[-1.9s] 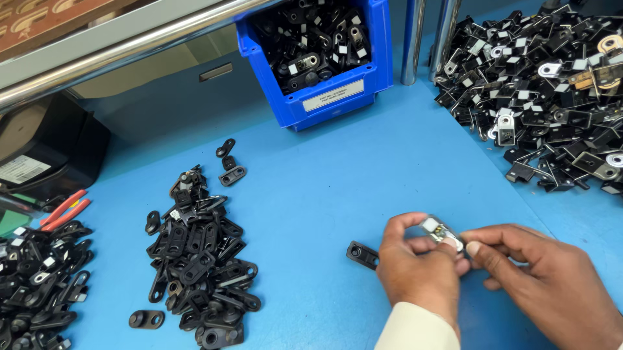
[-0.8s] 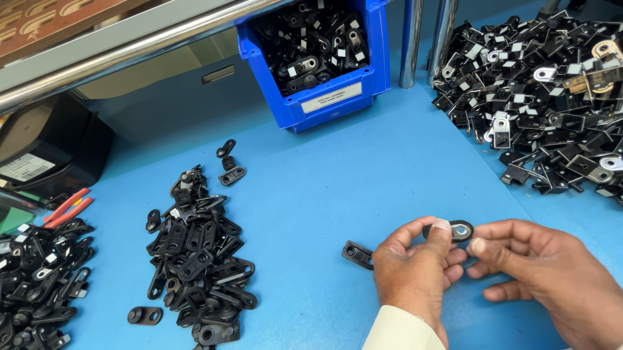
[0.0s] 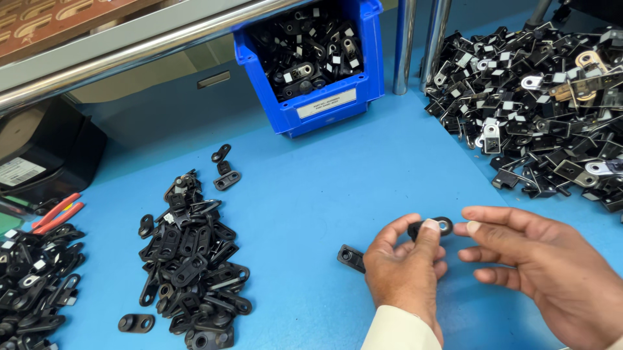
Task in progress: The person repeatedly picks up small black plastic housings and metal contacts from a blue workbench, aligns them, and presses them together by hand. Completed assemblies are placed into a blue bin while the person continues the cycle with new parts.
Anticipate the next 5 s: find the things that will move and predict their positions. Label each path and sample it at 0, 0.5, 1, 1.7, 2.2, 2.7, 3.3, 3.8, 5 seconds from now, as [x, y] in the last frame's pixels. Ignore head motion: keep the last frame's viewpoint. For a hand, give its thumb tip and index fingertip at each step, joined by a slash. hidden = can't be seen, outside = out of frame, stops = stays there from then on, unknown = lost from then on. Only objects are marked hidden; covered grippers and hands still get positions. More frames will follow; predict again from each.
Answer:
black housing with metal contact: [431, 227] [453, 224] [414, 224] hidden hidden hidden hidden hidden hidden
black plastic housing: [352, 259] [352, 259] [354, 261] [357, 266] [402, 240] stops
black plastic housing: [228, 181] [228, 181] [228, 181] [228, 181] [240, 181] [341, 228] [357, 245] [361, 248] [381, 251]
metal contact with white pad: hidden hidden hidden hidden hidden hidden [481, 201] [474, 206] [439, 207]
left hand: [433, 219]/[421, 220] [449, 241]/[440, 214] [411, 239]/[399, 222] [245, 235]/[243, 226] [222, 188]/[228, 179] [329, 217]/[338, 208] [350, 239]/[347, 226] [352, 243]/[346, 247] [365, 243]/[363, 245]
right hand: [485, 230]/[477, 224] [485, 228]/[474, 229] [435, 212]/[428, 215] [375, 276]/[359, 248] [414, 248]/[409, 228] [474, 215]/[470, 195] [497, 216]/[493, 194] [461, 208]/[465, 186] [445, 222]/[446, 204]

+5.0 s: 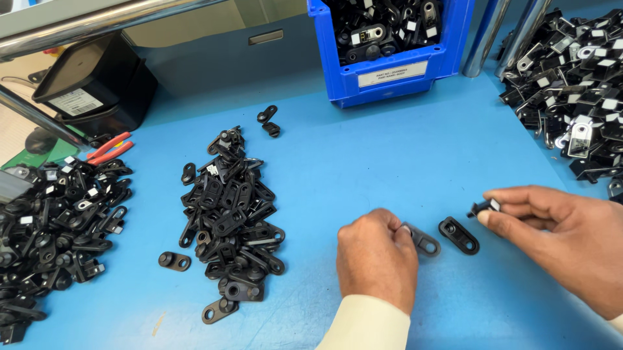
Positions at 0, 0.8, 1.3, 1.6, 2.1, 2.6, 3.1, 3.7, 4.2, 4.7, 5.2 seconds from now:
black plastic housing: [422, 240] hidden hidden [416, 193] [415, 194] [420, 205] [424, 210] [417, 221] [419, 222] [398, 233] [415, 219]
metal contact with white pad: [486, 207] [436, 198] [431, 193] [428, 191] [423, 193] [423, 201] [423, 208] [417, 218] [421, 219] [400, 228] [419, 216]
left hand: [401, 229]/[398, 231] [431, 205]/[418, 209] [422, 215]/[420, 204] [434, 207]/[405, 185] [423, 205]/[401, 191] [434, 215]/[408, 190] [434, 221]/[411, 199] [423, 228]/[406, 206] [423, 232]/[414, 208] [408, 234]/[391, 219] [423, 226]/[406, 207]
right hand: [490, 224]/[494, 205] [445, 211]/[444, 188] [433, 207]/[432, 194] [439, 197]/[431, 184] [438, 192]/[430, 191] [430, 196]/[428, 194] [437, 203]/[436, 219] [435, 211]/[432, 225] [440, 213]/[437, 222] [468, 171]/[461, 184] [436, 210]/[434, 222]

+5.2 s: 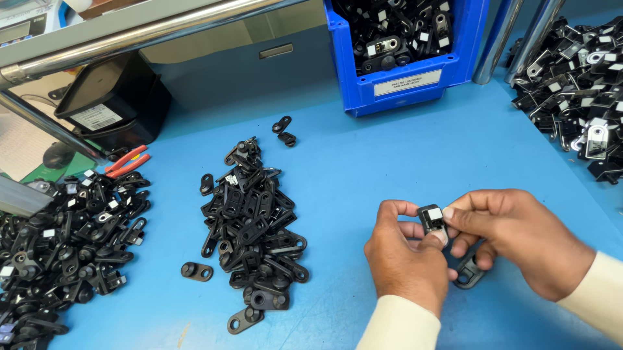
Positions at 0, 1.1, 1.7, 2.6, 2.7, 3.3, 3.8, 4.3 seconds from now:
black plastic housing: [433, 225] [426, 213] [414, 208] [435, 214] [434, 213] [435, 209] [442, 213] [438, 220]
metal contact with white pad: [435, 222] [425, 212] [413, 209] hidden hidden [438, 208] [442, 212] [441, 220]
left hand: [442, 231]/[424, 213] [434, 220]/[418, 202] [422, 209]/[396, 195] [432, 208]/[419, 204] [432, 208]/[417, 204] [421, 205]/[419, 209] [398, 203]/[420, 209] [438, 227]/[426, 217]
right hand: [451, 215]/[449, 228] [453, 233]/[449, 219] [443, 217]/[442, 213] [462, 215]/[457, 220] [461, 215]/[454, 219] [455, 217]/[449, 228] [464, 201]/[454, 201] [457, 213]/[450, 206]

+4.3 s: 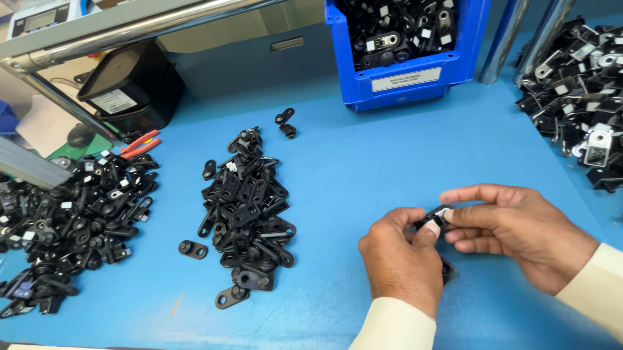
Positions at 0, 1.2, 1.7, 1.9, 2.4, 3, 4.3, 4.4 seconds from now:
black plastic housing: [447, 271] [495, 220] [407, 235] [387, 235] [400, 237] [405, 229] [455, 243] [455, 242]
metal contact with white pad: [598, 147] [598, 147] [598, 147] outside [564, 186] [599, 212] [479, 245] [477, 245]
left hand: [430, 226]/[421, 215] [286, 200]/[287, 193] [419, 234]/[413, 222] [404, 233]/[403, 237] [423, 244]/[422, 244] [417, 233]/[417, 230] [447, 239]/[447, 251] [446, 237]/[449, 250]
right hand: [455, 214]/[449, 207] [500, 236]/[488, 222] [444, 251]/[429, 205] [591, 148]/[620, 128] [611, 179]/[597, 152] [573, 215]/[569, 190] [484, 255]/[490, 239] [483, 257]/[487, 238]

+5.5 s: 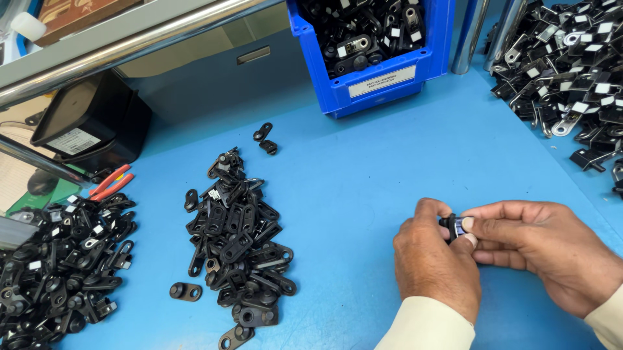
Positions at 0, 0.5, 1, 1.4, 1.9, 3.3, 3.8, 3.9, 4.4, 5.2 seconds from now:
black plastic housing: [448, 227] [451, 228] [464, 233] [457, 241] [450, 230] [449, 233] [454, 227] [453, 225] [466, 231] [467, 231]
left hand: [463, 241]/[447, 216] [452, 249]/[444, 233] [466, 240]/[451, 217] [456, 247]/[444, 221] [446, 238]/[438, 201] [451, 222]/[447, 218] [440, 211]/[441, 218] [443, 210]/[441, 216] [459, 230]/[457, 234] [460, 229]/[452, 234]
right hand: [478, 224]/[471, 223] [473, 225]/[469, 223] [479, 220]/[478, 236] [480, 227]/[480, 241] [472, 255]/[464, 241] [479, 236]/[472, 246] [482, 235]/[474, 226] [484, 235]/[478, 234] [492, 226]/[479, 232] [488, 236]/[488, 213]

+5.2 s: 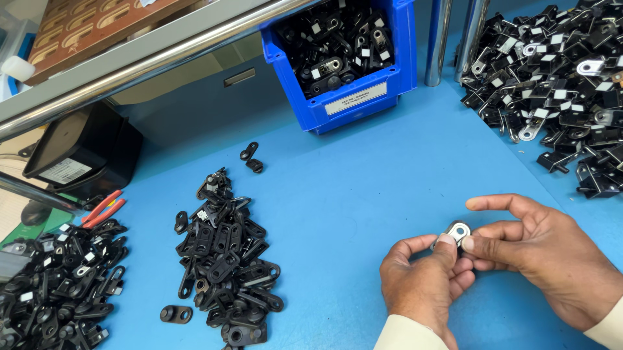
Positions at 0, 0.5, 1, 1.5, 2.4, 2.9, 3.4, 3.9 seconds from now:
black plastic housing: [453, 236] [445, 242] [454, 235] [445, 231] [475, 230] [464, 231] [462, 234] [459, 233]
metal contact with white pad: [456, 234] [449, 239] [460, 232] [448, 227] [475, 227] [467, 229] [467, 232] [462, 231]
left hand: [444, 235]/[438, 240] [444, 238]/[429, 241] [459, 240]/[439, 239] [447, 228]/[433, 235] [456, 245]/[437, 223] [463, 233]/[449, 227] [458, 242]/[444, 228] [462, 245]/[436, 218]
right hand: [474, 239]/[474, 217] [495, 209]/[486, 192] [481, 227]/[476, 231] [493, 214]/[486, 231] [500, 217]/[490, 222] [495, 225]/[487, 222] [492, 236]/[486, 231] [487, 230]/[484, 232]

